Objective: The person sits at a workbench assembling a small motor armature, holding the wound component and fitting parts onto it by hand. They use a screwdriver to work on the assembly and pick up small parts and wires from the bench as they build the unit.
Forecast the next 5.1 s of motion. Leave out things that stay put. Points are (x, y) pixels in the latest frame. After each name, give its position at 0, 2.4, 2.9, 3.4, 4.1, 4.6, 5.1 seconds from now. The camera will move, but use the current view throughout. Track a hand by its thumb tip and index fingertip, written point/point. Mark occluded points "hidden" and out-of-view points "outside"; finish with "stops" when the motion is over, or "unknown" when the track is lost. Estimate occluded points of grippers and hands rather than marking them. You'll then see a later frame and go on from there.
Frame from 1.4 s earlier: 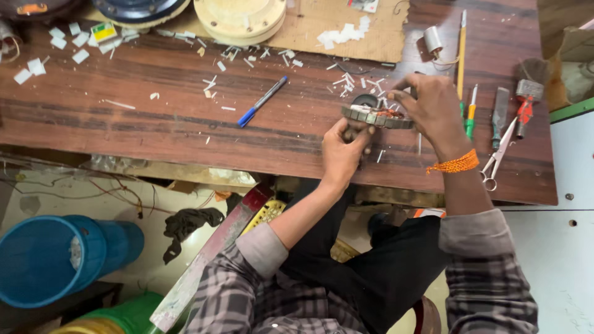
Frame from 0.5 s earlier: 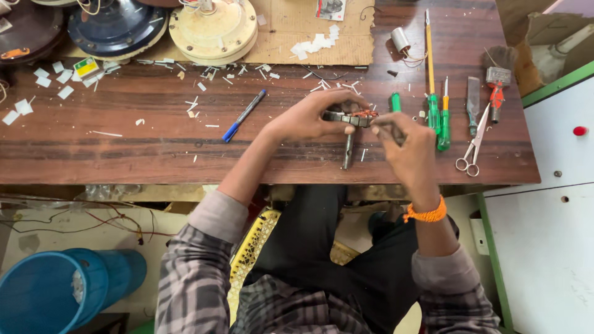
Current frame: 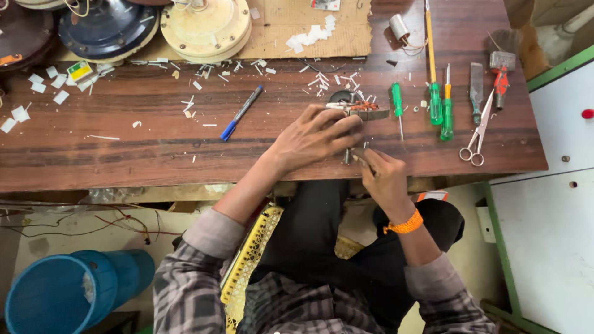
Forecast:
left hand: (338, 144)/(358, 134) (344, 122)/(334, 124) (347, 119)/(343, 122) (355, 126)/(363, 103) (339, 121)/(355, 74) (329, 132)/(358, 126) (335, 144)/(340, 137)
right hand: (363, 158)/(359, 150) (366, 90)/(377, 92) (372, 109)/(376, 103) (371, 110)/(379, 105) (361, 132)/(364, 128) (345, 152)/(344, 143) (369, 150)/(371, 145)

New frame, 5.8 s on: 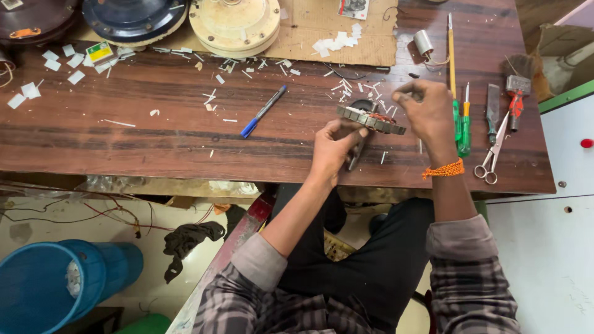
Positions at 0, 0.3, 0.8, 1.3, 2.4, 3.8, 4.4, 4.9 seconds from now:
round motor armature with copper windings and steel shaft: (370, 121) (372, 124) (371, 126) (369, 124) (371, 122) (372, 95) (370, 95) (364, 91)
left hand: (366, 131)/(361, 127) (369, 140)/(384, 110) (364, 133)/(375, 106) (354, 157)/(367, 149) (364, 134)/(355, 123) (366, 95)/(365, 73) (362, 95)/(362, 66) (356, 90)/(356, 62)
right hand: (396, 96)/(400, 93) (423, 99)/(425, 98) (376, 160)/(378, 154) (375, 171)/(377, 165) (413, 98)/(415, 94) (381, 129)/(379, 123) (382, 137)/(379, 125) (371, 143)/(374, 123)

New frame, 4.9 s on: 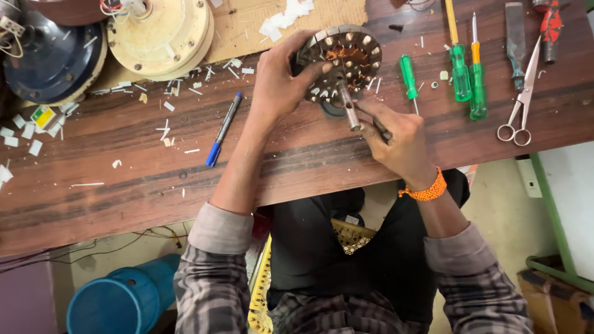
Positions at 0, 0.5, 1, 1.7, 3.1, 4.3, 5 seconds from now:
round motor armature with copper windings and steel shaft: (339, 65) (340, 68) (343, 80) (354, 91) (357, 100) (343, 85) (345, 93)
left hand: (328, 67)/(319, 32) (332, 72)/(324, 33) (332, 93)/(330, 32) (355, 101)/(347, 48) (354, 112)/(358, 81) (337, 85)/(300, 14) (342, 96)/(310, 27)
right hand: (362, 123)/(360, 101) (360, 124)/(356, 109) (373, 110)/(377, 97) (385, 108)/(369, 99) (399, 120)/(388, 105) (407, 112)/(400, 110) (419, 123)/(413, 122)

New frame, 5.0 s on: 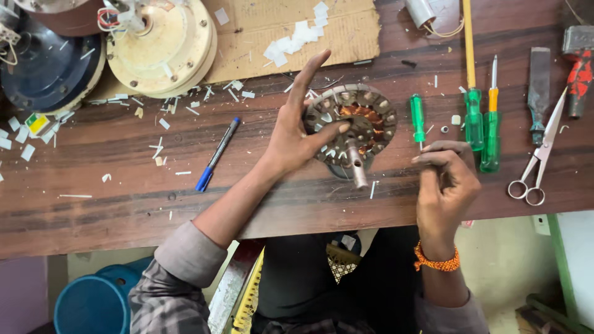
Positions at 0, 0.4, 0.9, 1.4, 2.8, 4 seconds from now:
round motor armature with copper windings and steel shaft: (349, 125) (346, 126) (361, 139) (364, 149) (367, 136) (372, 125)
small green-handled screwdriver: (420, 133) (420, 133) (420, 133) (420, 129) (405, 148) (405, 148)
left hand: (346, 127)/(318, 55) (340, 129)/(312, 56) (352, 144)/(355, 88) (361, 170)/(363, 91) (341, 158)/(353, 148) (366, 145)/(362, 150)
right hand: (425, 163)/(418, 162) (422, 163)/(416, 162) (425, 156)/(420, 155) (410, 117)/(429, 91) (375, 166)/(375, 162) (390, 89)/(396, 80)

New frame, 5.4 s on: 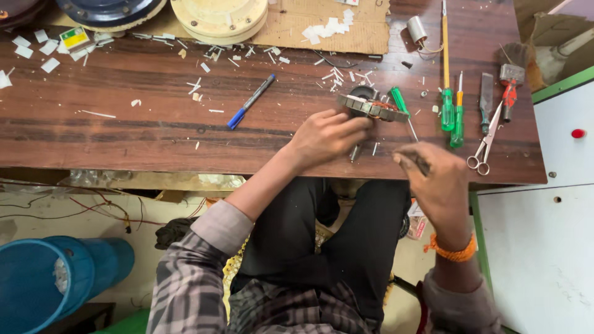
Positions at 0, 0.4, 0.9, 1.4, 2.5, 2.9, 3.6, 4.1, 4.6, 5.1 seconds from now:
left hand: (361, 141)/(361, 135) (365, 123)/(362, 124) (366, 124)/(381, 103) (365, 125)/(395, 102) (367, 121)/(365, 120) (378, 132)/(398, 100) (371, 125)/(398, 95) (373, 122)/(392, 84) (356, 138)/(365, 133) (358, 129)/(352, 129)
right hand: (396, 154)/(398, 148) (381, 92)/(386, 91) (419, 93)/(421, 90) (378, 136)/(384, 130) (381, 89)/(386, 84) (412, 96)/(415, 92) (399, 123)/(401, 116) (392, 131)/(388, 123) (379, 158)/(380, 149) (379, 101)/(383, 96)

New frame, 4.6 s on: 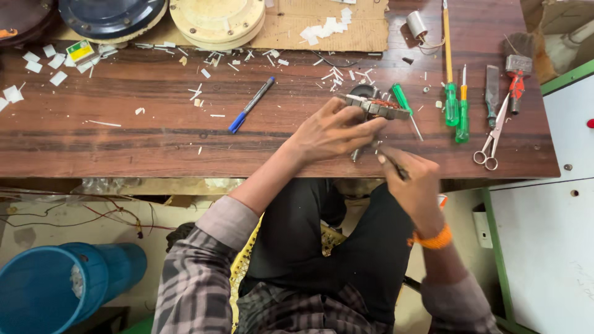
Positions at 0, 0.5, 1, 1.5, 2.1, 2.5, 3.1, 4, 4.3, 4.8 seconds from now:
left hand: (359, 137)/(368, 131) (360, 128)/(354, 128) (374, 118)/(368, 113) (367, 116)/(386, 71) (360, 141)/(371, 133) (369, 136)/(361, 129) (372, 115)/(369, 118) (370, 117)/(396, 66) (373, 121)/(405, 78) (356, 139)/(363, 134)
right hand: (382, 156)/(383, 147) (380, 99)/(384, 94) (406, 86)/(410, 81) (396, 125)/(399, 118) (388, 163)/(391, 156) (404, 112)/(410, 106) (395, 73)/(401, 67) (406, 131)/(407, 124) (381, 148)/(387, 147) (396, 150)/(398, 140)

